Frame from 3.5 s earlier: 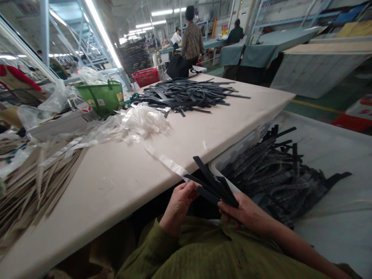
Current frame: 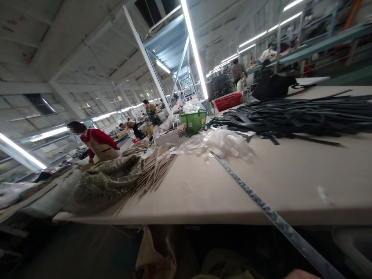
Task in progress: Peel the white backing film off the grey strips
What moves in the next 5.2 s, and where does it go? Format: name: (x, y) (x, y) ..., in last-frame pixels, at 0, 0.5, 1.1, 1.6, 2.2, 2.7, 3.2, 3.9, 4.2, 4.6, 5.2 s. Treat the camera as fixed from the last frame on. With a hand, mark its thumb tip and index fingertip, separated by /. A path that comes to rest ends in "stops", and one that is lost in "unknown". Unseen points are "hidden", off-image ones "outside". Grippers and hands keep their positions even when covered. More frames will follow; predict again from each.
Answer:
bunch of dark grey strips: hidden hidden hidden hidden hidden hidden hidden outside outside hidden (343, 262)
long grey strip: hidden (299, 248) outside outside hidden hidden hidden hidden hidden hidden hidden
translucent white film strip: hidden (261, 206) (368, 255) outside hidden hidden hidden hidden hidden hidden hidden

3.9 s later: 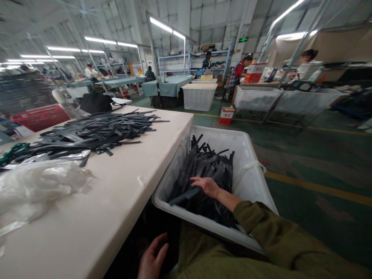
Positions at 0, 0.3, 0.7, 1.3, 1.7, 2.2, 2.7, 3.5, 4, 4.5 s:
bunch of dark grey strips: (195, 192) (195, 184) (210, 164) (147, 226) (163, 201) (166, 193) (163, 196) (123, 215) (141, 207) (154, 227)
translucent white film strip: hidden hidden hidden hidden hidden (62, 185) (57, 205) (111, 241) (88, 234) (86, 225)
left hand: (167, 243)/(167, 236) (167, 243)/(167, 236) (166, 237)/(167, 229) (129, 224)/(141, 223) (100, 210)/(109, 207) (85, 187)/(80, 184) (76, 213)/(84, 211) (114, 263)/(117, 253) (114, 239)/(120, 243) (107, 224)/(113, 226)
right hand: (195, 189)/(190, 189) (197, 183)/(192, 179) (212, 180)/(189, 184) (151, 234)/(159, 250) (161, 211)/(172, 227) (162, 197)/(170, 215) (160, 200)/(167, 218) (119, 240)/(115, 231) (139, 222)/(139, 230) (152, 243)/(162, 258)

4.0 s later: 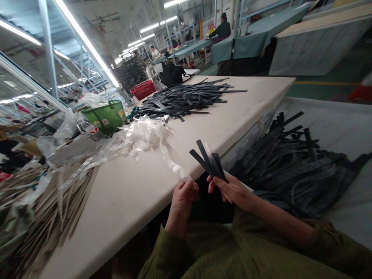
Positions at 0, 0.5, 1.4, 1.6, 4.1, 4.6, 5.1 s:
bunch of dark grey strips: (213, 167) (222, 187) (226, 184) (233, 198) hidden hidden (283, 207)
long grey strip: hidden (210, 183) (203, 181) (202, 187) (225, 203) stops
translucent white film strip: (176, 168) (176, 162) (176, 161) (167, 166) (190, 175) (189, 174) (194, 178)
left hand: (192, 179)/(193, 184) (188, 168)/(190, 171) (210, 183)/(214, 185) (199, 181)/(203, 182) (256, 225)/(257, 216) (261, 229)/(261, 219) (248, 216)/(249, 214)
right hand: (212, 177)/(208, 183) (222, 197)/(225, 212) (227, 196)/(230, 204) (235, 201)/(242, 216) unknown

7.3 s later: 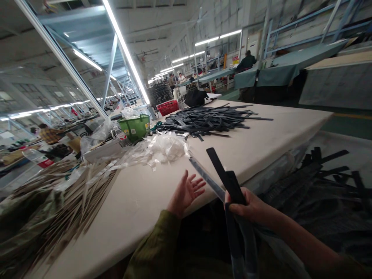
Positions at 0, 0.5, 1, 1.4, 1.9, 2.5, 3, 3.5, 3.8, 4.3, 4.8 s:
bunch of dark grey strips: (234, 190) (253, 202) (215, 216) (258, 197) (262, 185) (284, 182) (278, 189) (302, 180) (300, 180) (319, 189) outside
long grey strip: (228, 213) (242, 224) (215, 194) (214, 247) (223, 248) (237, 244) (239, 245) (251, 257) (247, 247) (258, 235) (352, 204)
translucent white film strip: (210, 183) (228, 193) (212, 188) (211, 251) (219, 259) (231, 256) (236, 257) (246, 278) (239, 269) (252, 242) (327, 207)
translucent white film strip: hidden (159, 155) (151, 181) stops
left hand: (189, 170)/(199, 174) (168, 152)/(166, 152) (199, 166)/(205, 166) (216, 184)/(221, 188) (243, 210)/(251, 220) (236, 215)/(249, 233) (243, 220)/(245, 226) (242, 233)/(242, 241) (254, 228)/(255, 224) (253, 246)/(250, 252) (232, 234)/(228, 222)
right hand: (225, 208)/(228, 207) (243, 218)/(246, 223) (219, 221)/(223, 224) (242, 207)/(240, 208) (247, 199)/(245, 204) (261, 197)/(261, 207) (257, 204)/(261, 216) (273, 190)/(269, 192) (270, 191)/(266, 193) (285, 199)/(282, 200) outside

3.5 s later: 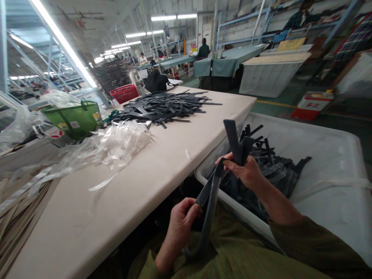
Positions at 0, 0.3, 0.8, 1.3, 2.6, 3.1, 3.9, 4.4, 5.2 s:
bunch of dark grey strips: (238, 149) (237, 149) (248, 154) outside (274, 143) (245, 169) (192, 191) (188, 186) (199, 179)
long grey strip: (206, 221) (202, 215) (211, 201) (264, 159) hidden hidden hidden hidden hidden
translucent white film strip: (202, 240) (196, 236) (207, 208) (252, 165) hidden hidden hidden hidden hidden
translucent white film strip: (105, 183) (105, 183) (105, 183) (105, 183) (105, 183) (105, 183) (105, 183) (105, 183) (118, 173)
left hand: (200, 204)/(201, 210) (207, 198)/(209, 193) (209, 210)/(207, 215) (194, 207)/(191, 197) (198, 220)/(198, 212) (198, 220)/(198, 213) (198, 195)/(198, 194) (182, 185)/(184, 190) (115, 185)/(116, 184)
right hand: (220, 162)/(218, 165) (218, 163)/(216, 166) (228, 167)/(226, 168) (332, 123)/(333, 123) (269, 144)/(267, 143) (245, 170)/(244, 167) (195, 207)/(199, 212) (192, 193)/(198, 206) (197, 180)/(194, 188)

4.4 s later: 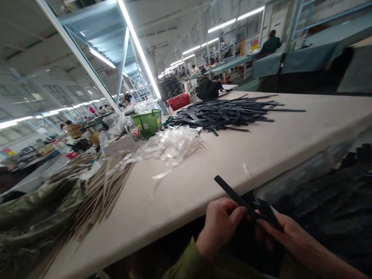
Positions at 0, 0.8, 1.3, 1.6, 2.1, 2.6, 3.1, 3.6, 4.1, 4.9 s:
bunch of dark grey strips: (250, 209) (266, 205) (241, 193) (236, 194) (223, 194) (244, 195) (306, 242) (287, 242) (285, 267) (277, 248)
translucent white film strip: (163, 174) (173, 170) (189, 183) (195, 185) (218, 191) (222, 197) (222, 189) (219, 186) (212, 185) (210, 190)
left hand: (241, 205)/(243, 211) (170, 180)/(170, 179) (191, 192)/(187, 188) (195, 195)/(196, 198) (231, 222)/(229, 221) (239, 219)/(239, 224) (243, 208)/(243, 212) (235, 204)/(233, 212) (227, 198)/(226, 203) (248, 218)/(247, 221)
right hand: (257, 219)/(262, 240) (263, 206)/(255, 214) (236, 195)/(229, 203) (231, 195)/(225, 203) (222, 200)/(218, 206) (243, 201)/(237, 205) (312, 256)/(302, 269) (291, 251)/(285, 263) outside (290, 262)/outside

